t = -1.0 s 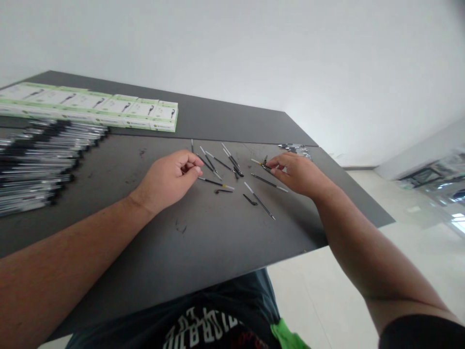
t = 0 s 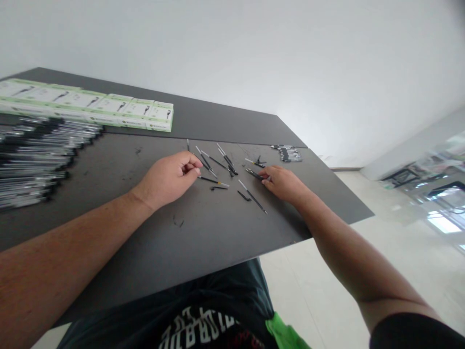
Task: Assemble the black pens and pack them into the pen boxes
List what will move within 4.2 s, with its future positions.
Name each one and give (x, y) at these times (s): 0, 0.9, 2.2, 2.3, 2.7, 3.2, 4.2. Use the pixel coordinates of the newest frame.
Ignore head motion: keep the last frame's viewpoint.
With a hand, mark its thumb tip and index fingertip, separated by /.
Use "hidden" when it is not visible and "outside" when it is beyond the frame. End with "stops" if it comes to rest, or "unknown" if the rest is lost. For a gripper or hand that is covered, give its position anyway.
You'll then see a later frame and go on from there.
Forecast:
black pen refill: (253, 197) (253, 195) (295, 166) (305, 163) (277, 176) (266, 179) (266, 179)
left hand: (199, 171)/(199, 169) (200, 173)/(201, 172) (202, 177)/(202, 176) (202, 178)/(202, 176) (202, 179)/(202, 177) stops
right hand: (265, 181)/(258, 176) (263, 206)/(256, 196) (316, 159)/(314, 158) (317, 155)/(315, 155) (266, 174)/(264, 172) (278, 165)/(276, 164) (289, 179)/(287, 176)

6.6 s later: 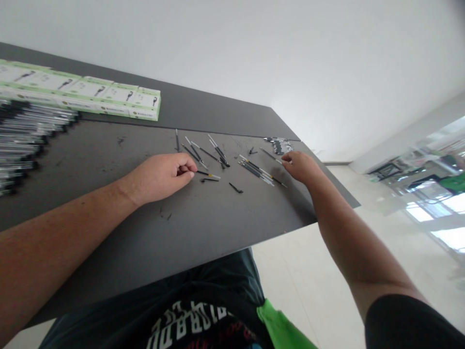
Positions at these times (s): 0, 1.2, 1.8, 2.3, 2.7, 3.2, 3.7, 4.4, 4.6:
black pen refill: (257, 172) (257, 172) (257, 172) (252, 169) (249, 168) (245, 166) (252, 166) (288, 160) (287, 155)
black pen refill: (254, 173) (254, 173) (254, 173) (251, 171) (248, 170) (245, 168) (250, 167) (287, 161) (286, 157)
black pen refill: (256, 172) (256, 172) (256, 172) (252, 170) (249, 169) (245, 167) (251, 166) (287, 160) (286, 156)
black refill with yellow band: (262, 171) (262, 171) (262, 171) (255, 168) (250, 166) (245, 164) (253, 165) (289, 158) (288, 154)
black pen refill: (272, 157) (263, 165) (253, 179) (250, 185) (250, 185) (250, 173) (252, 169) (287, 161) (285, 158)
right hand: (285, 164)/(282, 160) (278, 166)/(278, 164) (265, 179)/(264, 176) (228, 146)/(227, 147) (224, 150)/(226, 149) (255, 176)/(252, 173) (258, 171)/(257, 171) (291, 164)/(284, 162) (291, 159)/(284, 157)

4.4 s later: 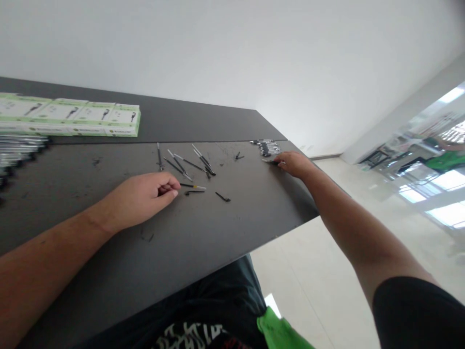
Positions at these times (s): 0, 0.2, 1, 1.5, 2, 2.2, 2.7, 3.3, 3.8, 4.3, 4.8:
right hand: (280, 165)/(273, 163) (279, 159)/(273, 158) (279, 158)/(274, 156) (278, 158)/(275, 157) (277, 160)/(274, 159) (278, 160)/(275, 159) (290, 153)/(286, 150) (240, 177)/(230, 177) (211, 157)/(208, 155) (215, 160)/(211, 156) (217, 163)/(211, 161)

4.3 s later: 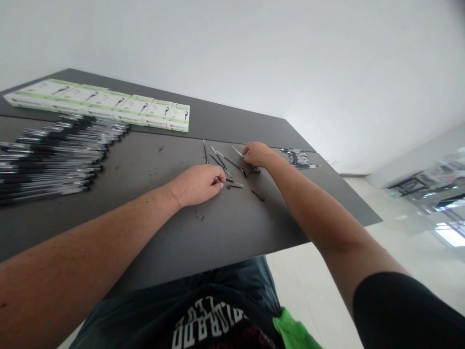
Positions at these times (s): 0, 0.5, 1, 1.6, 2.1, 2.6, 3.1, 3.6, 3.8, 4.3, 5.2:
bunch of black pen refills: (243, 157) (245, 158) (243, 158) (320, 156) (313, 168) (315, 169) (313, 167) (313, 167) (308, 168) stops
left hand: (219, 184)/(221, 185) (220, 184)/(221, 185) (219, 185)/(221, 185) (220, 185)/(220, 186) (220, 186)/(219, 186) (221, 186)/(220, 185) (220, 186)/(219, 186) (220, 186)/(219, 186) (221, 186)/(220, 186) (207, 173)/(212, 172) (196, 170)/(211, 160)
right hand: (247, 161)/(243, 157) (249, 164)/(243, 161) (247, 163)/(243, 154) (313, 153)/(312, 155) (310, 159)/(309, 163) (311, 162)/(311, 165) (310, 170)/(312, 168) (322, 176)/(321, 167) (320, 171)/(319, 161) (255, 165)/(250, 160) (228, 162)/(220, 158)

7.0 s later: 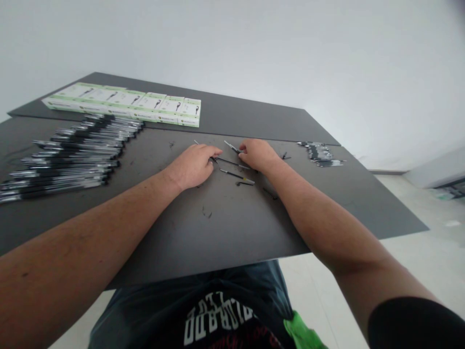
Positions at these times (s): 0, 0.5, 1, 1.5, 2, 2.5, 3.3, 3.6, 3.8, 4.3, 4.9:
pair of black pen refills: (235, 149) (232, 153) (232, 153) (233, 155) (233, 153) (273, 133) (328, 172) (330, 167) (329, 167) (328, 166) (324, 163)
right hand: (241, 155)/(239, 152) (245, 158)/(236, 155) (244, 160)/(236, 157) (243, 159)/(242, 165) (243, 159)/(236, 154) (270, 142)/(264, 141) (326, 169)/(327, 164) (328, 169)/(326, 169) (332, 167)/(329, 166) (327, 172)/(321, 168) (328, 167)/(324, 165)

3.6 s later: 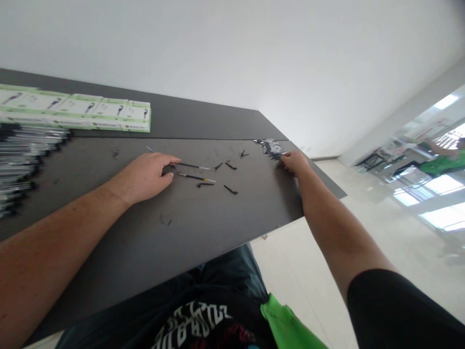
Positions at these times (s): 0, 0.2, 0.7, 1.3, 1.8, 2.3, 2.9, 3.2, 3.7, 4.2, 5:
black pen refill: (193, 166) (193, 166) (193, 166) (193, 166) (193, 166) (193, 166) (190, 165) (189, 161) (189, 158) (255, 149) (284, 159)
left hand: (173, 174)/(180, 161) (172, 173)/(179, 162) (173, 173)/(179, 163) (171, 173)/(178, 163) (171, 174)/(178, 162) (170, 174)/(180, 158) (163, 172)/(175, 152) (162, 171)/(174, 151) (162, 170)/(172, 150) (164, 172)/(174, 153) (165, 173)/(170, 155)
right hand: (281, 162)/(280, 162) (283, 160)/(282, 159) (280, 164)/(275, 162) (280, 160)/(278, 158) (282, 160)/(279, 159) (248, 161)/(246, 159) (199, 167)/(192, 163) (198, 167)/(191, 160) (197, 166)/(191, 160) (255, 150)/(252, 153) (286, 161)/(283, 161)

